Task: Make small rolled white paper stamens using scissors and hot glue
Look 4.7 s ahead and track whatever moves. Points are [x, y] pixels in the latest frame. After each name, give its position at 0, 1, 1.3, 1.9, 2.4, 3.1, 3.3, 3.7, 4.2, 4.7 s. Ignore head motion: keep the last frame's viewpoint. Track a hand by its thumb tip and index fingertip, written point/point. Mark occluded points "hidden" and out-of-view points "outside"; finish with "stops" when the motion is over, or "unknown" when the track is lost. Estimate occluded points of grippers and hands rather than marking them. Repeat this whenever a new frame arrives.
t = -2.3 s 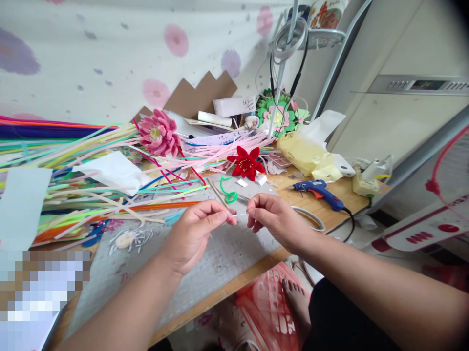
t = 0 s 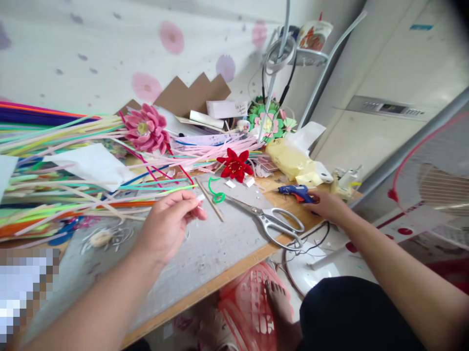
blue hot glue gun: [302, 194] [274, 210] [266, 220] [264, 219] [264, 220] [283, 208] [288, 205] [297, 199] stops
small rolled white paper piece: [200, 198] [210, 211] [211, 211] [211, 213] [211, 213] [207, 204] [205, 203] [208, 203] [212, 204] [213, 211]
left hand: [201, 200]/[198, 205] [206, 213]/[205, 220] [208, 213]/[207, 220] [210, 214]/[209, 223] [210, 214]/[209, 223] [206, 206]/[204, 211] [205, 205]/[203, 211] [208, 204]/[206, 210] [209, 204]/[208, 211] [210, 210]/[211, 217]
right hand: [307, 205]/[307, 199] [259, 229]/[261, 223] [255, 231]/[258, 232] [252, 230]/[260, 232] [252, 229]/[264, 232] unknown

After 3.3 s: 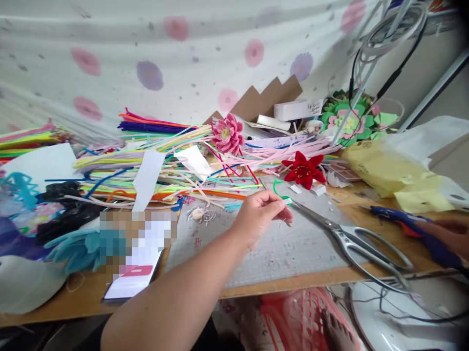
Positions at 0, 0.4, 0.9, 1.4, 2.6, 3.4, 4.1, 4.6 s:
blue hot glue gun: [406, 223] [425, 219] stops
small rolled white paper piece: [287, 201] [290, 201] [292, 203] [292, 210] [298, 216] [305, 223] [303, 221] [301, 222]
left hand: [287, 203]/[284, 208] [290, 203]/[287, 208] [290, 202]/[288, 209] [288, 208]/[289, 215] [296, 216]/[295, 222] [304, 222]/[302, 233] [301, 220]/[301, 229] [298, 219]/[298, 227]

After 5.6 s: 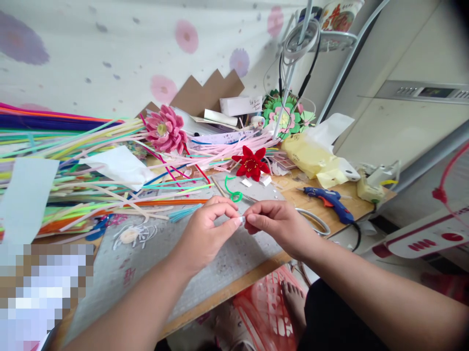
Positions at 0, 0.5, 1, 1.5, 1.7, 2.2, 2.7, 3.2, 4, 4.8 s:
right hand: [245, 217]/[246, 224] [246, 220]/[244, 224] [248, 222]/[242, 225] [248, 225]/[248, 229] [248, 225]/[250, 230] [247, 222]/[247, 227] [244, 223]/[244, 222] [250, 210]/[253, 218] [244, 219]/[250, 215] [254, 221]/[254, 217]

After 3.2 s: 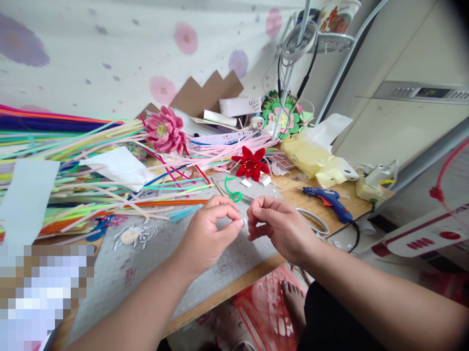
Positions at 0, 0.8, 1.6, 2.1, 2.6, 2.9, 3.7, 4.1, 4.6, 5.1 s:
blue hot glue gun: [329, 198] [329, 198] [329, 198] [329, 198] [329, 198] [330, 196] [299, 219] [289, 226] stops
small rolled white paper piece: [244, 221] [245, 223] [242, 222] [244, 224] [238, 217] [236, 214] [229, 211] [230, 214] stops
left hand: [239, 220]/[242, 227] [241, 222]/[242, 230] [240, 220]/[240, 230] [241, 222]/[242, 231] [236, 216]/[234, 224] [235, 213]/[232, 220] [227, 210]/[227, 218] [228, 213]/[229, 221] stops
right hand: [250, 210]/[253, 218] [244, 219]/[250, 214] [254, 221]/[254, 216] [255, 218]/[258, 216] [340, 195]/[341, 200] [332, 204]/[338, 203] [283, 233]/[287, 234] [277, 234]/[283, 238] [279, 232]/[285, 238] [281, 232]/[287, 238]

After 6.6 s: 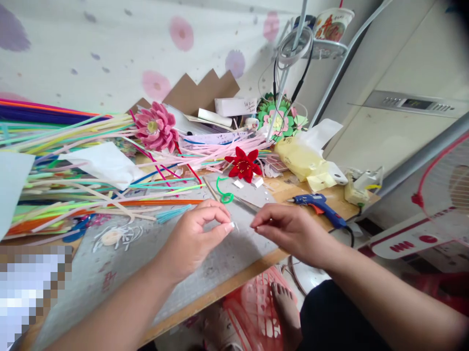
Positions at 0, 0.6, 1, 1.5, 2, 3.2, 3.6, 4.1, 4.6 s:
right hand: [260, 224]/[257, 227] [232, 225]/[238, 230] [237, 216]/[237, 229] [238, 208]/[242, 225] [261, 217]/[260, 225] [280, 223]/[278, 222] [264, 236]/[269, 226] [265, 233]/[273, 225] [247, 232]/[244, 232]

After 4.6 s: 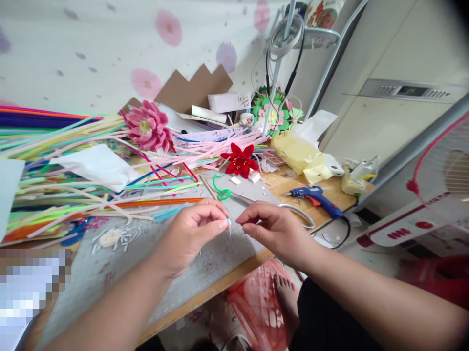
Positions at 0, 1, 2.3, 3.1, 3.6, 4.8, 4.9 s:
large silver scissors: [283, 208] [283, 208] [261, 247] [250, 255] [251, 254] [251, 251] [251, 251]
small rolled white paper piece: [229, 223] [219, 211] [205, 203] [204, 201] [205, 201] [208, 205] [208, 204]
left hand: [228, 222]/[227, 230] [220, 211]/[219, 217] [208, 201]/[208, 207] [208, 200]/[208, 207] [208, 201]/[207, 207] [211, 204]/[207, 213] [211, 204]/[207, 214]
right hand: [242, 228]/[239, 228] [310, 199]/[311, 203] [278, 279]/[260, 253] [263, 279]/[246, 264] [260, 282]/[251, 263] [253, 283]/[249, 256] [252, 282]/[250, 255]

